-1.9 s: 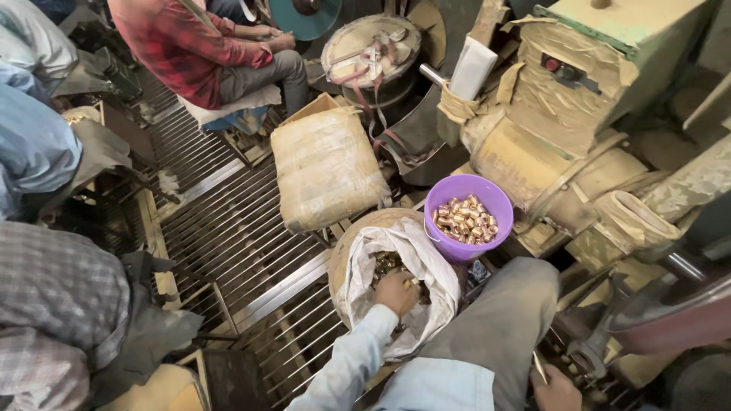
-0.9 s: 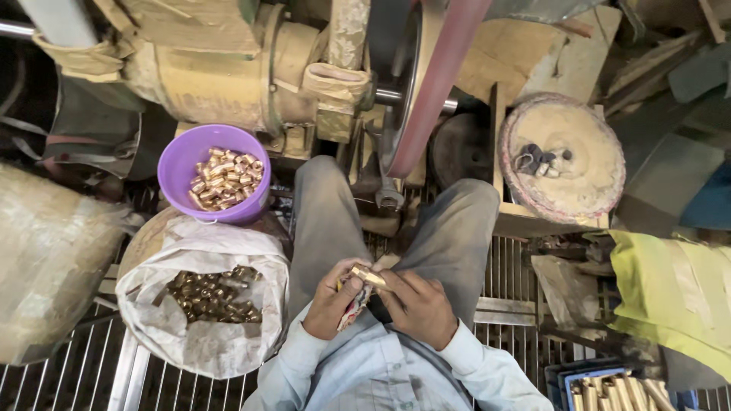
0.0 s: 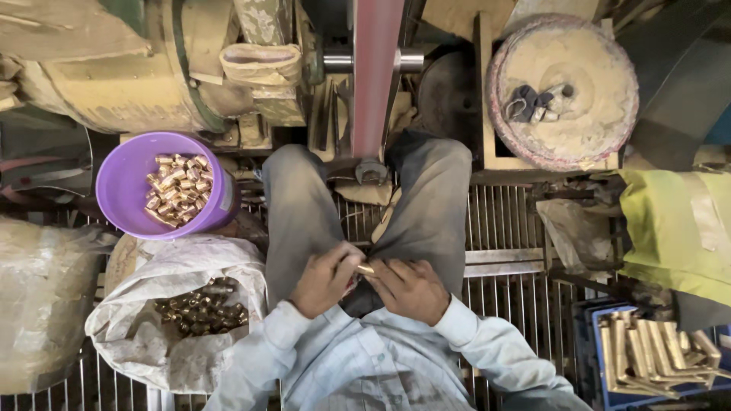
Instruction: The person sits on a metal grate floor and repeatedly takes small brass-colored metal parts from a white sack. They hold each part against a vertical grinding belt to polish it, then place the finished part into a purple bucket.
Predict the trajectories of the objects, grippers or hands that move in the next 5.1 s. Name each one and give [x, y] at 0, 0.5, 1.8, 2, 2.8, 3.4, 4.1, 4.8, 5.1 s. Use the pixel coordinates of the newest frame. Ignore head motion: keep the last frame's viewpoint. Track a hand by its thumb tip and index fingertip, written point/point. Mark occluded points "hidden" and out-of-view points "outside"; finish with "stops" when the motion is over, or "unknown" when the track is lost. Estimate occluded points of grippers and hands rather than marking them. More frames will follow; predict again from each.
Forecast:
brass holding rod: [370, 272] [380, 288] [383, 295] [382, 307] [386, 281] [401, 270] [393, 222] [383, 158] [383, 156]
small brass fitting: [359, 267] [360, 276] [363, 283] [366, 296] [362, 270] [377, 263] [367, 219] [367, 160] [366, 158]
rag pad with yellow piece: hidden hidden hidden hidden hidden [302, 264] [358, 230] [364, 174] [365, 172]
left hand: [353, 256]/[358, 253] [355, 257]/[356, 269] [355, 266]/[356, 272] [359, 278]/[359, 282] [312, 246]/[308, 233] [309, 269]/[298, 246] [365, 230]/[367, 216] [371, 165]/[375, 167] [371, 163]/[376, 165]
right hand: [370, 279]/[370, 268] [372, 284]/[370, 295] [379, 282]/[372, 300] [382, 292]/[374, 313] [382, 292]/[384, 273] [400, 283]/[405, 260] [389, 232]/[389, 217] [388, 163]/[388, 152] [389, 161]/[387, 151]

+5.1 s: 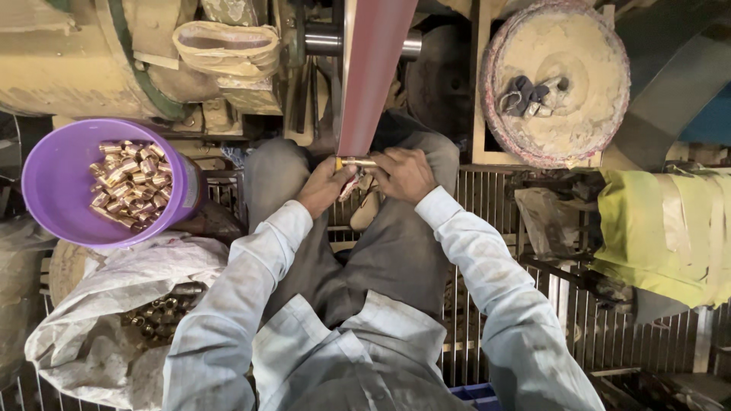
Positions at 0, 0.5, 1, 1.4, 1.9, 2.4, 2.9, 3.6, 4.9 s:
brass holding rod: [368, 163] [369, 162] [373, 162] [367, 163] [367, 163] [378, 220] [376, 231] [373, 166] [372, 170]
small brass fitting: [348, 162] [349, 161] [349, 161] [347, 162] [350, 162] [354, 216] [353, 229] [352, 165] [354, 170]
rag pad with yellow piece: [346, 176] [346, 176] [346, 176] [345, 176] [347, 178] [343, 223] [341, 235] [349, 179] [348, 188]
left hand: [353, 166]/[359, 167] [353, 165]/[358, 168] [353, 164]/[359, 168] [353, 167]/[360, 164] [355, 168]/[361, 166] [357, 226]/[352, 196] [355, 240]/[354, 212] [361, 171]/[369, 173] [360, 174]/[363, 183]
right hand: [374, 169]/[373, 157] [372, 167]/[368, 158] [368, 171]/[366, 161] [373, 169]/[370, 156] [367, 166]/[371, 170] [372, 228]/[376, 211] [376, 242]/[374, 244] [374, 172]/[375, 160] [370, 176]/[373, 175]

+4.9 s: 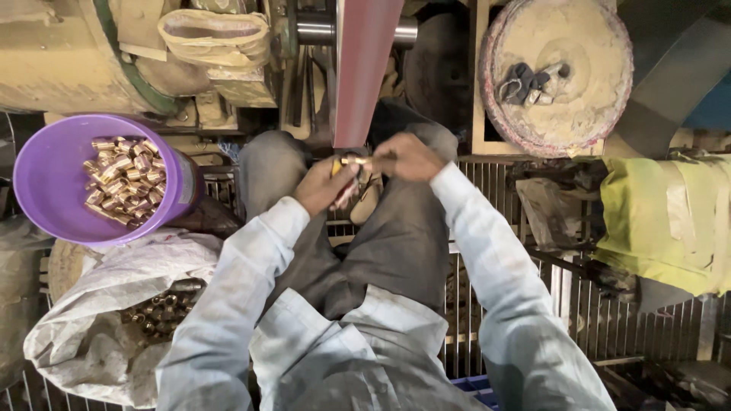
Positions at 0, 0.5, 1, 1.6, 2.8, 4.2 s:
brass holding rod: [368, 161] [380, 206] [368, 159] [365, 151] [366, 160] [367, 152]
small brass fitting: [349, 161] [357, 205] [348, 158] [346, 150] [347, 159] [342, 152]
rag pad with yellow piece: [344, 179] [345, 213] [343, 172] stops
left hand: [355, 165]/[358, 174] [360, 218]/[356, 183] [357, 166]/[360, 168] [354, 157]/[363, 159] [356, 168]/[360, 161] [353, 162]/[359, 162]
right hand: [365, 167]/[368, 166] [382, 213]/[385, 196] [375, 166]/[374, 151] [368, 156]/[366, 144] [374, 165]/[371, 151] [363, 146]/[371, 163]

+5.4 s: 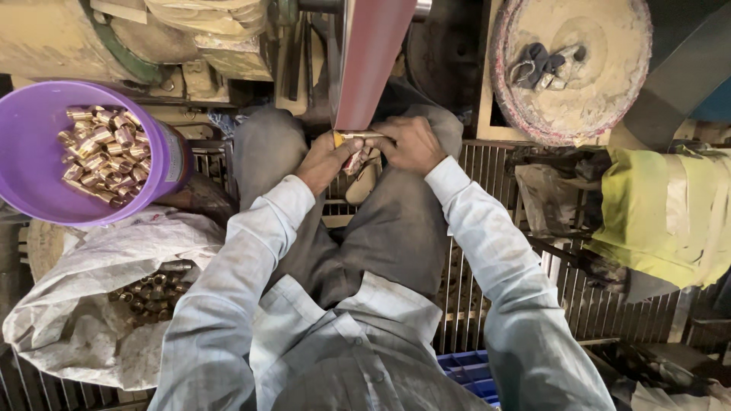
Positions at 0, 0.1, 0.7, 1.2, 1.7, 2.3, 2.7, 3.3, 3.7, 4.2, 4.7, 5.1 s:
brass holding rod: [369, 136] [372, 135] [354, 195] [321, 266] [337, 253] [336, 254] [336, 255] [336, 254] [345, 259] [392, 255] [372, 268] [369, 271]
small brass fitting: [348, 135] [348, 135] [335, 189] [311, 261] hidden hidden hidden hidden hidden hidden hidden hidden
small brass fitting: hidden hidden hidden hidden hidden hidden hidden hidden [328, 292] [365, 264] [348, 264] [352, 266]
rag pad with yellow piece: [348, 152] [348, 152] [331, 205] [299, 265] hidden hidden hidden hidden [297, 302] [346, 300] [330, 280] [333, 282]
left hand: [360, 141]/[366, 143] [359, 142]/[366, 144] [340, 198]/[345, 181] [312, 250]/[318, 249] [140, 194]/[162, 197] [169, 282]/[170, 269] [189, 278]/[169, 276] [199, 288]/[180, 286] [319, 295]/[317, 278] [353, 272]/[364, 270] [349, 276]/[352, 260] [353, 275]/[355, 257]
right hand: [372, 140]/[370, 129] [370, 140]/[369, 129] [367, 194]/[374, 212] [329, 264]/[336, 284] [335, 263]/[344, 257] [339, 264]/[349, 264] [339, 266]/[351, 264] [342, 265]/[345, 258] [343, 285]/[332, 266] [363, 276]/[373, 257] [371, 278]/[375, 258] [371, 284]/[373, 264]

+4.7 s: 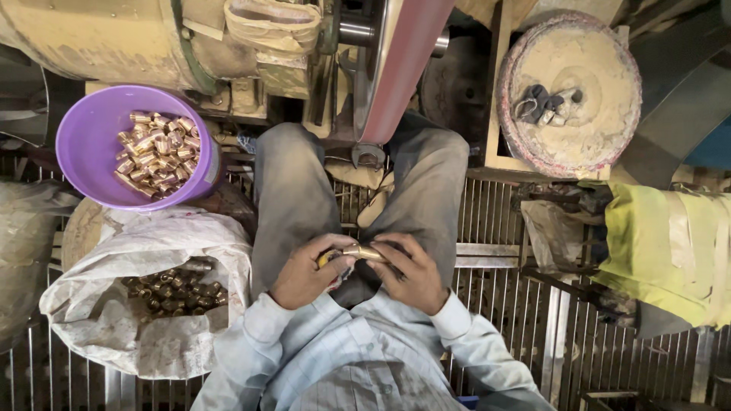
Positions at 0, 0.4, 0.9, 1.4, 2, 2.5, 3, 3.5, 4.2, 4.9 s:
brass holding rod: [372, 253] [370, 258] [377, 272] [365, 252] [364, 258] [364, 251] [385, 257] [398, 228] [387, 148] [384, 145]
small brass fitting: [351, 250] [354, 253] [357, 255] [351, 245] [350, 250] [355, 245] [369, 249] [368, 218] [369, 146] [367, 143]
rag pad with yellow piece: [332, 266] [335, 267] [344, 266] [334, 237] [351, 235] [354, 240] [352, 242] [356, 231] [364, 161] [364, 159]
left hand: [351, 262]/[354, 249] [354, 262]/[358, 246] [344, 254]/[358, 241] [327, 216]/[331, 213] [347, 229]/[351, 233] [347, 223]/[355, 238] [348, 233]/[353, 225] [368, 231]/[372, 220] [374, 156]/[381, 158] [375, 149]/[380, 154]
right hand: [371, 264]/[376, 244] [371, 271]/[373, 251] [376, 261]/[365, 275] [368, 264]/[371, 245] [353, 264]/[351, 247] [368, 258]/[362, 265] [392, 254]/[378, 271] [390, 236]/[390, 220] [392, 156]/[393, 140] [386, 150]/[387, 138]

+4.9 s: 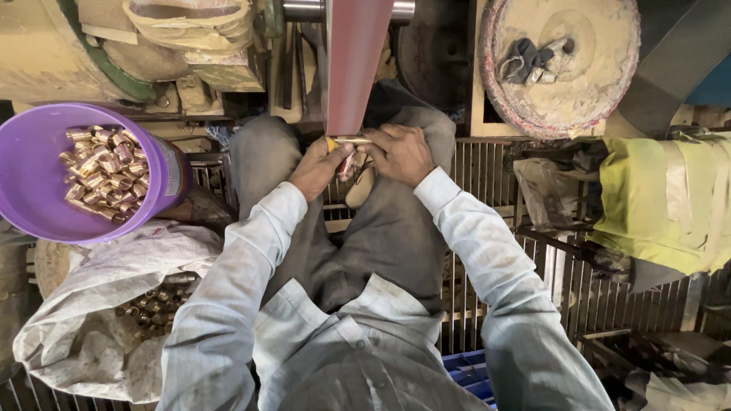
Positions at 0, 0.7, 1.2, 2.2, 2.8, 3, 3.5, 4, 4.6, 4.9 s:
brass holding rod: [360, 140] [368, 154] [373, 175] [361, 140] [371, 166] [372, 207] [362, 167] [360, 144] stops
small brass fitting: [342, 139] [347, 153] [346, 172] [342, 139] [342, 165] [350, 204] [342, 165] [340, 143] stops
rag pad with yellow piece: [340, 156] [342, 170] [341, 184] [338, 156] [342, 178] [343, 210] [341, 178] [341, 159] stops
left hand: [351, 144]/[358, 148] [354, 163]/[358, 162] [357, 183]/[356, 169] [350, 141]/[357, 147] [355, 173]/[354, 161] [360, 216]/[351, 187] [353, 174]/[355, 159] [352, 149]/[360, 148] stops
right hand: [363, 146]/[363, 131] [368, 155]/[369, 156] [371, 187]/[370, 170] [363, 144]/[360, 134] [368, 177]/[366, 160] [375, 214]/[378, 196] [374, 173]/[370, 160] [369, 150]/[366, 135] [361, 145]/[358, 135] [362, 143]/[365, 140]

